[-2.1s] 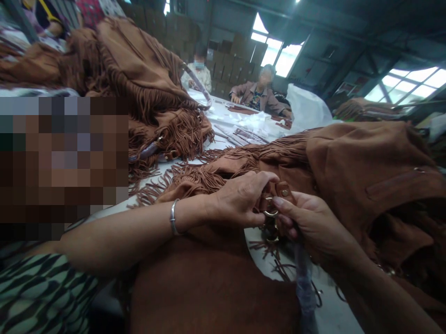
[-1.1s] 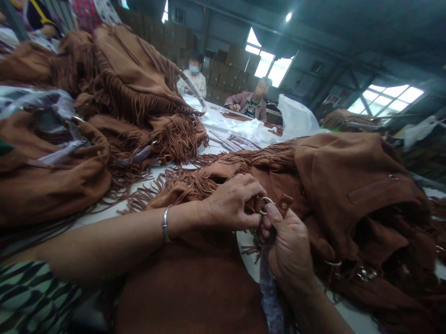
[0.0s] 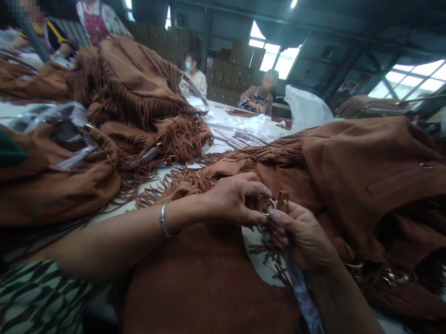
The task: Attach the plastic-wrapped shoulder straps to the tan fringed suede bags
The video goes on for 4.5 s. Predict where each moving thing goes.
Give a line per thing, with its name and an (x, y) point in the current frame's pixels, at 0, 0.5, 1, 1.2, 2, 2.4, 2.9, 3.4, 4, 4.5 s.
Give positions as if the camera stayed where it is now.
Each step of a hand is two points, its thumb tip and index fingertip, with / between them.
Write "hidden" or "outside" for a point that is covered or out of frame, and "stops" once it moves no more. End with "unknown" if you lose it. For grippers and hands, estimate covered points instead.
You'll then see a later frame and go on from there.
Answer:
plastic-wrapped shoulder strap: (301, 291) (301, 290) (307, 285) (304, 285) (296, 277) (290, 270) stops
left hand: (268, 220)/(270, 201) (266, 222)/(263, 207) (268, 223)/(262, 207) (267, 223)/(263, 207) (253, 222)/(259, 210) (250, 222)/(255, 214) (250, 227)/(257, 217) (251, 228)/(255, 218) (250, 229)/(254, 222) (248, 232)/(257, 224)
right hand: (268, 209)/(274, 214) (266, 213)/(272, 219) (272, 198)/(271, 218) (269, 198)/(269, 221) (261, 201)/(262, 223) (256, 203)/(258, 224) (257, 207)/(259, 229) (256, 208)/(257, 229) (256, 213)/(260, 235) (259, 221)/(266, 246)

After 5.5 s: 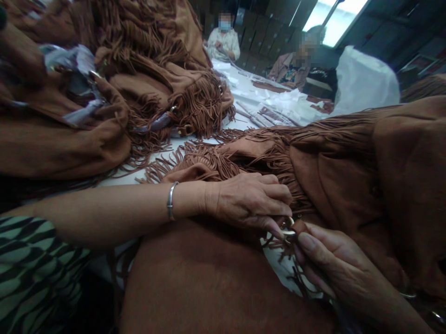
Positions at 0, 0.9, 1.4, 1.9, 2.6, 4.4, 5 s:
tan fringed suede bag: (199, 262) (201, 268) (202, 270) (202, 268) (203, 272) (214, 301) (214, 301)
plastic-wrapped shoulder strap: (345, 317) (343, 326) (349, 329) (355, 331) outside (301, 283) (261, 198)
left hand: (282, 239)/(288, 219) (271, 256)/(278, 233) (267, 249)/(281, 230) (287, 242)/(294, 210) (280, 232)/(270, 214) (344, 277)/(364, 308) (303, 185)/(297, 196)
right hand: (293, 232)/(296, 258) (289, 251)/(297, 281) unknown

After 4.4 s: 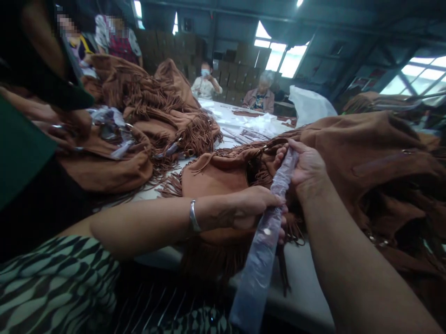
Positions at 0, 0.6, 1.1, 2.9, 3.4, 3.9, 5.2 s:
tan fringed suede bag: (220, 190) (220, 190) (220, 190) (220, 190) (220, 190) (230, 213) (225, 196)
plastic-wrapped shoulder strap: (272, 221) (245, 183) (248, 173) (287, 167) (296, 160) (328, 178) (294, 151)
left hand: (283, 204)/(288, 209) (264, 170)/(261, 175) (266, 164)/(263, 172) (283, 195)/(285, 204) unknown
right hand: (288, 141)/(288, 146) (269, 150)/(266, 153) (271, 174)/(271, 175) (276, 171)/(283, 186) (257, 215)/(243, 208) (386, 160)/(375, 168) (302, 168)/(303, 173)

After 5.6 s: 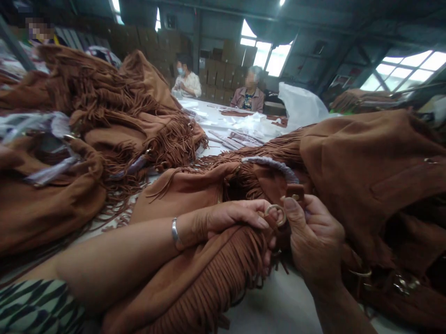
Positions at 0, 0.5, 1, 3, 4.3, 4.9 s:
tan fringed suede bag: (192, 250) (183, 257) (186, 268) (188, 275) (184, 273) hidden
plastic-wrapped shoulder strap: (282, 169) (288, 181) (294, 194) (274, 203) (273, 201) (278, 209)
left hand: (270, 224)/(280, 218) (270, 240)/(274, 223) (264, 262)/(274, 244) (282, 236)/(284, 257) (281, 225)/(284, 254) unknown
right hand: (284, 198)/(284, 202) (290, 218)/(295, 215) (276, 249)/(276, 254) (288, 254)/(289, 253) (278, 253)/(274, 252) (280, 258)/(277, 254)

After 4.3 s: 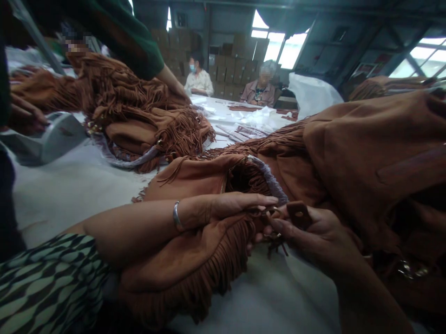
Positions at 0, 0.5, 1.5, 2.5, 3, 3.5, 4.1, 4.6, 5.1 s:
tan fringed suede bag: (190, 237) hidden hidden (187, 239) (185, 242) (185, 239) (182, 238) (187, 238) (183, 244)
plastic-wrapped shoulder strap: (270, 179) (274, 185) (270, 189) (266, 186) (263, 185) (262, 184) (262, 182) (273, 192) (280, 197)
right hand: (273, 224)/(270, 225) (273, 224)/(272, 225) (286, 212)/(282, 217) (274, 211)/(277, 204) (271, 214)/(272, 204) (272, 208)/(274, 202) (271, 208)/(274, 200) (269, 216)/(271, 228) (271, 213)/(275, 224)

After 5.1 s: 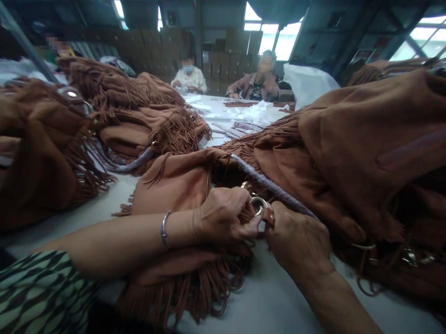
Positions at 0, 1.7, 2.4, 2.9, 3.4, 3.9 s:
tan fringed suede bag: (178, 245) (176, 202) (177, 221) (170, 236) (169, 240) (169, 235)
plastic-wrapped shoulder strap: (277, 191) hidden hidden (273, 183) (262, 188) (254, 186)
left hand: (259, 215)/(249, 211) (266, 215)/(245, 217) (264, 208)/(253, 213) (264, 219)/(253, 220) (267, 241)/(266, 234) (257, 229)/(252, 230)

